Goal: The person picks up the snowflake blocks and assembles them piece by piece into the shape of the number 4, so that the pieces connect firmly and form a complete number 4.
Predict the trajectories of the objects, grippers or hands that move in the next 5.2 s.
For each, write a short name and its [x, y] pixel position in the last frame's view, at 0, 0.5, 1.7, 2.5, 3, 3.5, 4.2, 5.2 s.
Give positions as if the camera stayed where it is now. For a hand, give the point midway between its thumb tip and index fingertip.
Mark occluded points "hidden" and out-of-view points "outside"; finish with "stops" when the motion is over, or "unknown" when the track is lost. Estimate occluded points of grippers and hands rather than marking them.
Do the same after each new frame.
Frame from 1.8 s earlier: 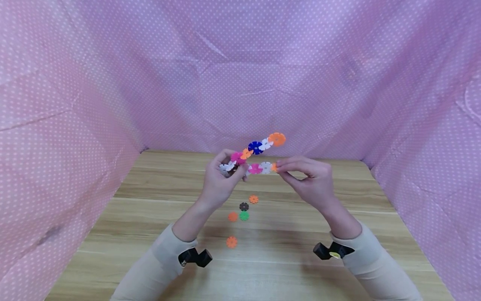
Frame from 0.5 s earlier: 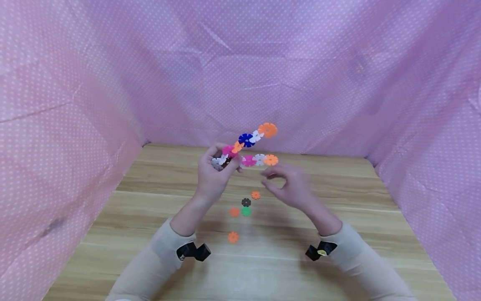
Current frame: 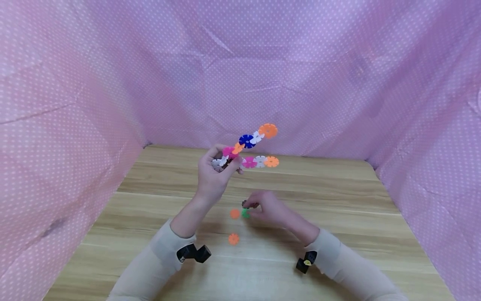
multicolored snowflake block assembly: [242, 152] [242, 153] [242, 152] [245, 154] [246, 155] [245, 156] [246, 156] [249, 173]
green snowflake block: [246, 213] [253, 218] [287, 160] [284, 165] [285, 166] [285, 165] [287, 156] [279, 148]
left hand: [236, 156] [236, 157] [235, 157] [238, 160] [240, 162] [241, 163] [242, 164] [255, 174]
right hand: [243, 213] [244, 226] [289, 160] [285, 164] [286, 165] [286, 167] [286, 156] [277, 146]

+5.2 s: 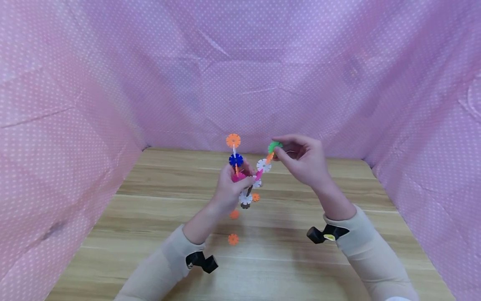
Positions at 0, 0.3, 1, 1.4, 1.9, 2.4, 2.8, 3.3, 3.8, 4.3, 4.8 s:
multicolored snowflake block assembly: [247, 173] [244, 173] [233, 170] [231, 170] [230, 169] [231, 168] [232, 169] [235, 169] [237, 171] stops
green snowflake block: [274, 147] [269, 148] [252, 139] [248, 138] [248, 136] [248, 136] [248, 135] [251, 136] [255, 138] [256, 140] [260, 142]
orange snowflake block: [256, 197] [256, 197] [256, 197] [256, 197] [254, 198] [259, 182] [260, 161] [260, 160] [260, 164] stops
orange snowflake block: [270, 157] [265, 157] [249, 151] [246, 150] [245, 148] [246, 147] [247, 147] [250, 148] [253, 150] [254, 152] [257, 153]
left hand: [252, 174] [252, 167] [240, 162] [237, 162] [237, 159] [238, 159] [239, 160] [242, 161] [244, 163] [249, 166] [250, 166]
right hand: [273, 146] [267, 145] [260, 166] [252, 190] [251, 202] [258, 185] [263, 161] [266, 162] [265, 165] [265, 168] [266, 169]

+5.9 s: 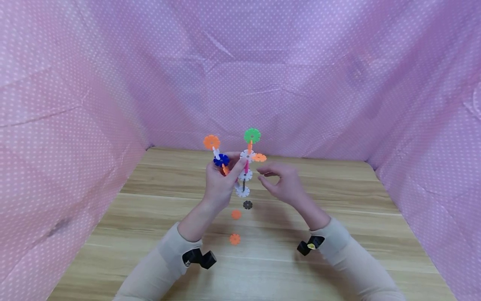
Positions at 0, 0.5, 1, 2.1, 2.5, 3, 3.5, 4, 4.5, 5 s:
multicolored snowflake block assembly: [235, 167] [235, 167] [236, 168] [235, 167] [236, 166] [239, 168] [239, 169] [242, 164] [241, 160] [250, 144]
green snowflake block: [253, 135] [252, 136] [253, 136] [252, 134] [253, 134] [255, 137] [255, 139] [261, 135] [281, 143] [296, 146]
orange snowflake block: [259, 157] [259, 157] [260, 158] [259, 157] [259, 157] [262, 158] [262, 161] [266, 158] [268, 162] [273, 159]
brown snowflake block: [248, 205] [248, 205] [248, 205] [262, 170] [272, 158] [272, 159] [273, 163] [274, 162] [271, 170] [271, 169]
orange snowflake block: [250, 146] [250, 146] [250, 147] [250, 146] [251, 146] [254, 147] [253, 150] [258, 145] [271, 150] [283, 148]
left hand: [243, 158] [243, 159] [243, 160] [243, 158] [244, 158] [247, 160] [247, 163] [252, 157] [243, 150] [254, 167]
right hand: [257, 175] [247, 192] [242, 210] [262, 171] [273, 159] [273, 158] [273, 162] [272, 159] [275, 167] [275, 167]

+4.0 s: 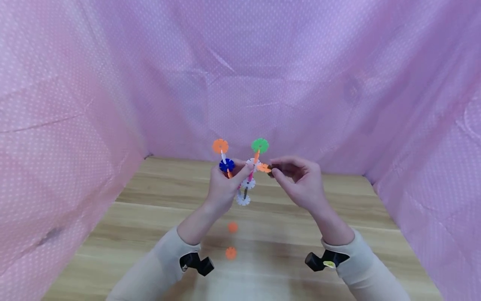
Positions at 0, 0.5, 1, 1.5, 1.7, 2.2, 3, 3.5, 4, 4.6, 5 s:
multicolored snowflake block assembly: [240, 173] [240, 170] [249, 154] [251, 161] [250, 162] [242, 163] [243, 165] [244, 165] [244, 164] [250, 167] [250, 168]
green snowflake block: [260, 145] [279, 153] [293, 157] [289, 167] [286, 172] [277, 171] [278, 175] [277, 174] [278, 176] [283, 182] [283, 185]
orange snowflake block: [264, 168] [266, 172] [271, 170] [264, 177] [262, 179] [253, 179] [254, 181] [254, 181] [254, 182] [259, 186] [258, 187]
brown snowflake block: [271, 171] [269, 179] [270, 178] [263, 183] [261, 186] [253, 185] [253, 187] [253, 187] [253, 189] [257, 194] [257, 196]
orange snowflake block: [233, 227] [233, 227] [233, 227] [233, 227] [233, 227] [233, 227] [242, 224] [266, 194] [280, 159] [264, 166] [263, 169]
orange snowflake block: [257, 156] [270, 161] [281, 159] [276, 168] [275, 172] [265, 171] [267, 174] [266, 173] [267, 175] [272, 180] [272, 182]
left hand: [250, 167] [242, 160] [252, 177] [258, 169] [257, 169] [246, 170] [246, 171] [245, 170] [247, 171] [252, 174] [254, 177]
right hand: [270, 169] [273, 178] [273, 177] [266, 185] [263, 186] [238, 210] [235, 228] [263, 196] [282, 159] [265, 163] [265, 166]

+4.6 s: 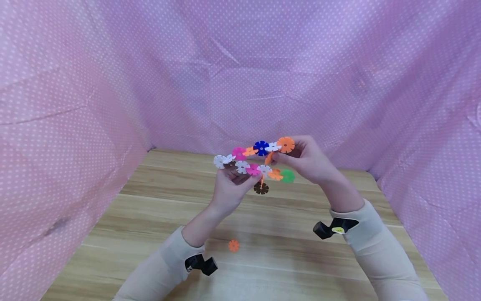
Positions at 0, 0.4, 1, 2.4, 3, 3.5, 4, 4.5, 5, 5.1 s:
multicolored snowflake block assembly: [253, 161] [254, 162] [253, 162] [244, 159] [246, 160] [246, 158] [252, 161] [254, 162] stops
green snowflake block: [287, 176] [287, 179] [286, 181] [278, 167] [280, 170] [279, 168] [283, 173] [285, 179] stops
orange snowflake block: [269, 158] [268, 162] [264, 165] [257, 157] [260, 158] [259, 156] [265, 160] [270, 164] stops
orange snowflake block: [234, 246] [234, 246] [234, 246] [234, 246] [246, 241] [283, 179] [282, 161] [276, 154] [273, 158] [273, 158]
orange snowflake block: [276, 175] [276, 177] [275, 177] [267, 167] [269, 169] [267, 168] [272, 172] [276, 177] stops
left hand: [256, 169] [258, 171] [256, 172] [245, 163] [248, 164] [247, 162] [254, 166] [257, 175] stops
right hand: [270, 157] [269, 160] [266, 161] [226, 248] [240, 247] [280, 182] [276, 161] [271, 153] stops

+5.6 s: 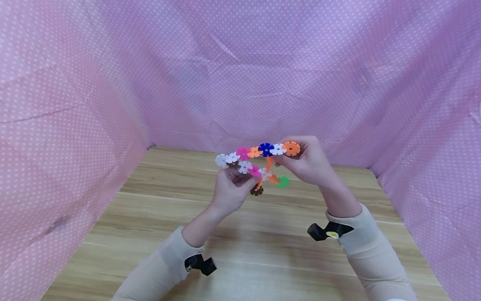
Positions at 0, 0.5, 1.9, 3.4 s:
multicolored snowflake block assembly: [256, 162] [255, 162] [266, 168] [260, 181]
green snowflake block: [283, 182] [284, 180] [299, 177] [283, 190]
orange snowflake block: [259, 184] [260, 182] [276, 187] [267, 198]
brown snowflake block: [256, 191] [258, 187] [276, 197] [266, 205]
orange snowflake block: [268, 166] [268, 166] [275, 166] [267, 182]
orange snowflake block: [271, 159] [270, 161] [276, 156] [268, 175]
orange snowflake block: [274, 179] [274, 177] [286, 178] [275, 190]
left hand: [258, 174] [258, 173] [246, 163] [244, 177]
right hand: [271, 157] [269, 156] [284, 181] [272, 192]

